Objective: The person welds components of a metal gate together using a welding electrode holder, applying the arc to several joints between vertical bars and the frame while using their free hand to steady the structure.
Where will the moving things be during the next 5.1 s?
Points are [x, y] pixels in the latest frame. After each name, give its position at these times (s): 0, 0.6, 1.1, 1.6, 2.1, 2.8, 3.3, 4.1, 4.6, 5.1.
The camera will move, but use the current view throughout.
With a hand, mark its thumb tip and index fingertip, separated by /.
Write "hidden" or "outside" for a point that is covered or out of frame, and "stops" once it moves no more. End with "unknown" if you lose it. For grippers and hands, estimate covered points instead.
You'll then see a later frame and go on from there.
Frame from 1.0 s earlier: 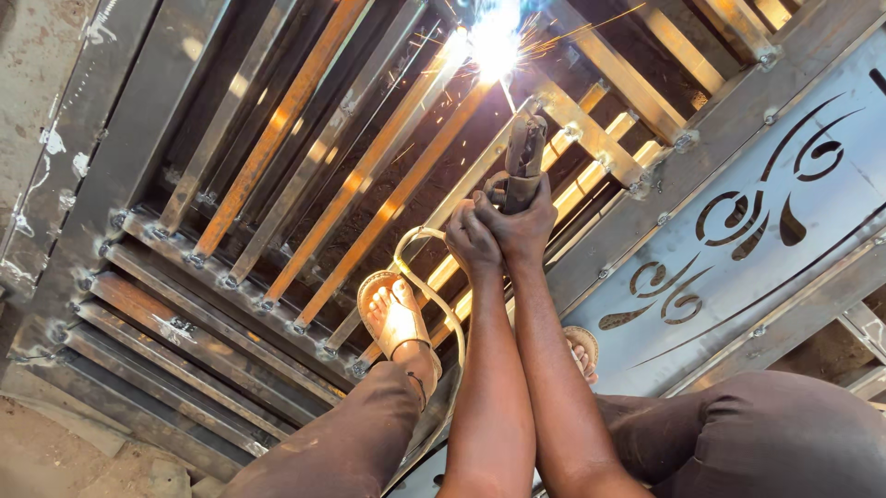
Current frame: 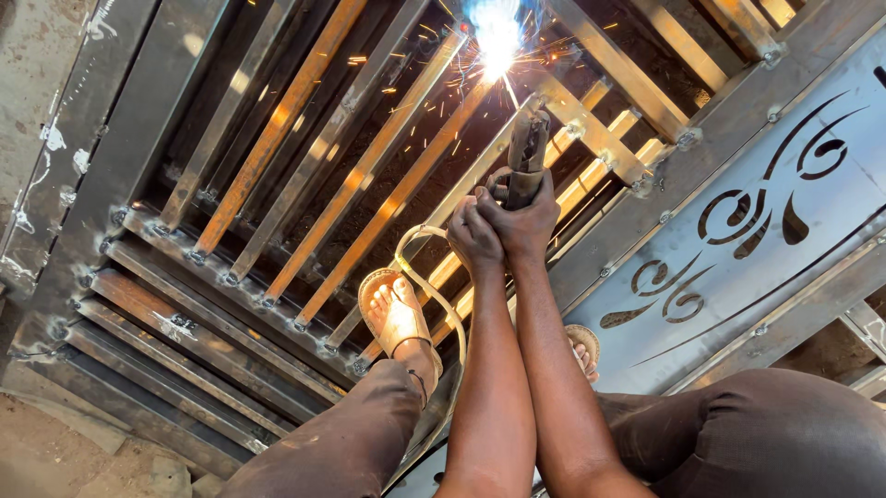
welding electrode holder with rod: [526, 156] [525, 155] [527, 154] [529, 154] [529, 153] [525, 156] [547, 184] [544, 183] [574, 187] [554, 184]
left hand: [469, 198]/[482, 201] [468, 200]/[474, 198] [469, 196]/[475, 194] [470, 194]/[481, 197] [470, 197]/[477, 195] [469, 198]/[472, 197] [482, 209]/[490, 214] [478, 212]/[491, 221] [506, 207]/[507, 221] [488, 207]/[495, 221]
right hand: [482, 188]/[511, 173] [481, 189]/[510, 174] [481, 186]/[509, 170] [483, 185]/[511, 171] [484, 186]/[513, 172] [483, 188]/[512, 175] [498, 201]/[530, 189] [496, 204]/[528, 196] [523, 205]/[540, 206] [504, 203]/[529, 195]

